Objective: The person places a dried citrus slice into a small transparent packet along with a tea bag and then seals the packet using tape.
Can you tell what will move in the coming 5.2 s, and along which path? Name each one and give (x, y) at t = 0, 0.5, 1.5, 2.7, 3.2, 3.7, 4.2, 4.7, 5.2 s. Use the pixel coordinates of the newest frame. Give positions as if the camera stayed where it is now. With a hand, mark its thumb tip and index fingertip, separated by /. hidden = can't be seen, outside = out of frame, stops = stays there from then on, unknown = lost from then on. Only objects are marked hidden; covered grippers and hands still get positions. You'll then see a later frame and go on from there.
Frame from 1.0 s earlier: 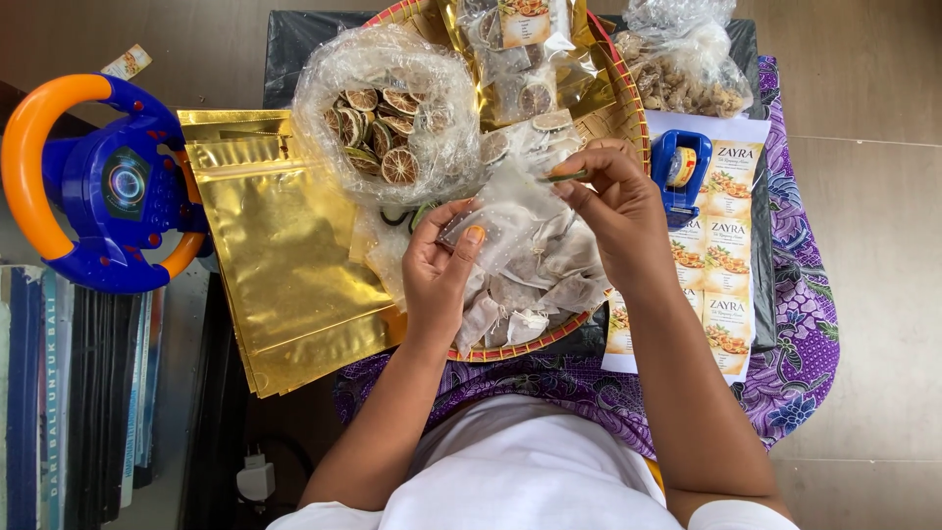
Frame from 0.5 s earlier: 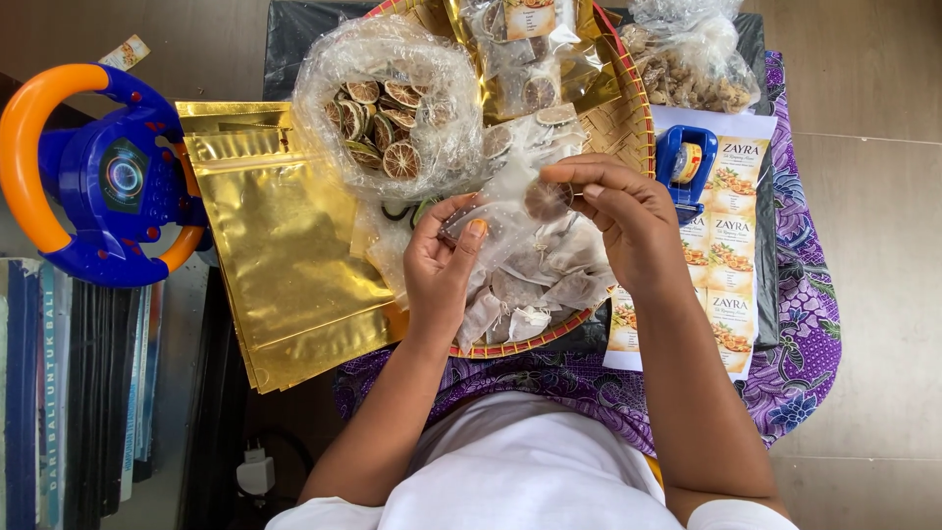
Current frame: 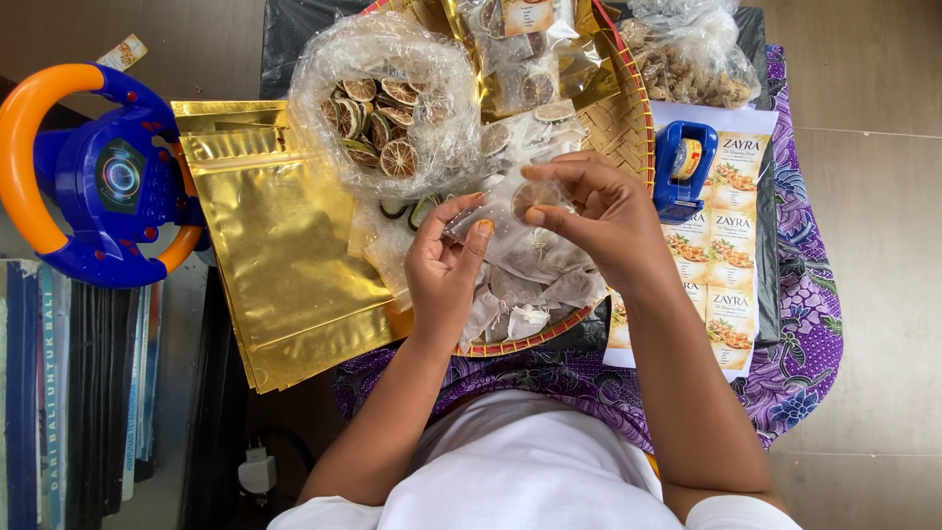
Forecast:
dried citrus slice: (536, 202) (517, 220) (525, 219) (480, 192) (527, 209) (507, 194) (485, 180) (470, 176) (463, 176)
small transparent packet: (503, 211) (502, 212) (521, 207) (484, 177) (532, 193) (513, 180) (488, 166) (475, 161) (465, 161)
left hand: (486, 229)/(478, 204) (486, 229)/(476, 203) (515, 248)/(494, 196) (472, 203)/(447, 161) (519, 216)/(504, 171) (501, 199)/(487, 160) (476, 187)/(462, 146) (461, 184)/(438, 141) (453, 189)/(432, 150)
right hand: (523, 217)/(534, 170) (517, 214)/(531, 180) (541, 203)/(548, 194) (649, 213)/(650, 169) (626, 118)/(656, 96) (634, 135)/(652, 132) (654, 148)/(650, 113) (594, 146)/(565, 100) (588, 168)/(565, 145)

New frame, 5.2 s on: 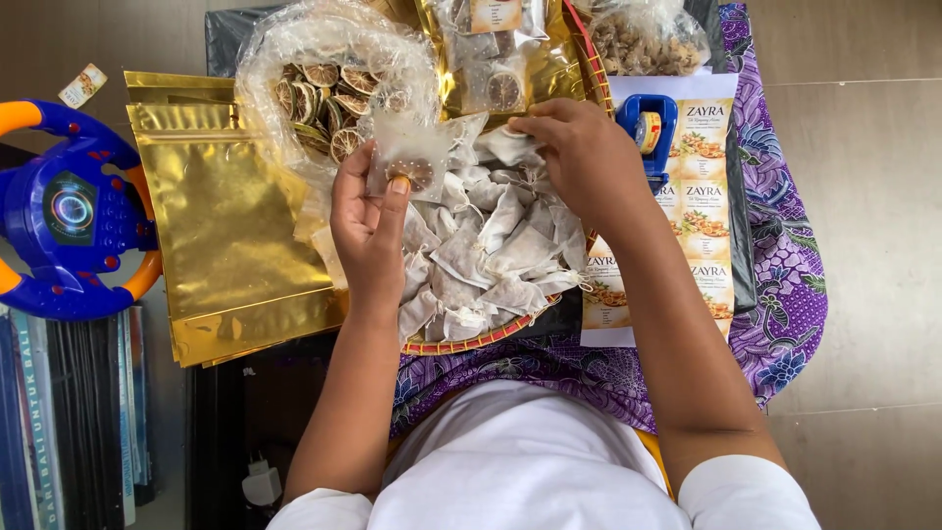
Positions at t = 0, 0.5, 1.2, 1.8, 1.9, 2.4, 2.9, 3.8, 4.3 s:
dried citrus slice: (409, 172) (442, 169) (479, 177) (479, 185) (478, 184) (480, 188) (483, 196) (484, 209) (485, 212)
small transparent packet: (409, 156) (444, 155) (481, 154) (480, 165) (479, 164) (480, 168) (482, 176) (484, 185) (482, 191)
left hand: (399, 186)/(375, 149) (430, 183)/(409, 141) (469, 188)/(454, 152) (469, 199)/(456, 157) (470, 198)/(457, 156) (469, 200)/(458, 160) (478, 207)/(464, 167) (469, 198)/(456, 188) (461, 195)/(451, 194)
right hand: (544, 151)/(517, 129) (549, 190)/(542, 143) (488, 189)/(522, 143) (500, 185)/(542, 136) (502, 183)/(543, 146) (503, 190)/(521, 152) (490, 199)/(501, 165) (494, 190)/(498, 177) (506, 193)/(506, 179)

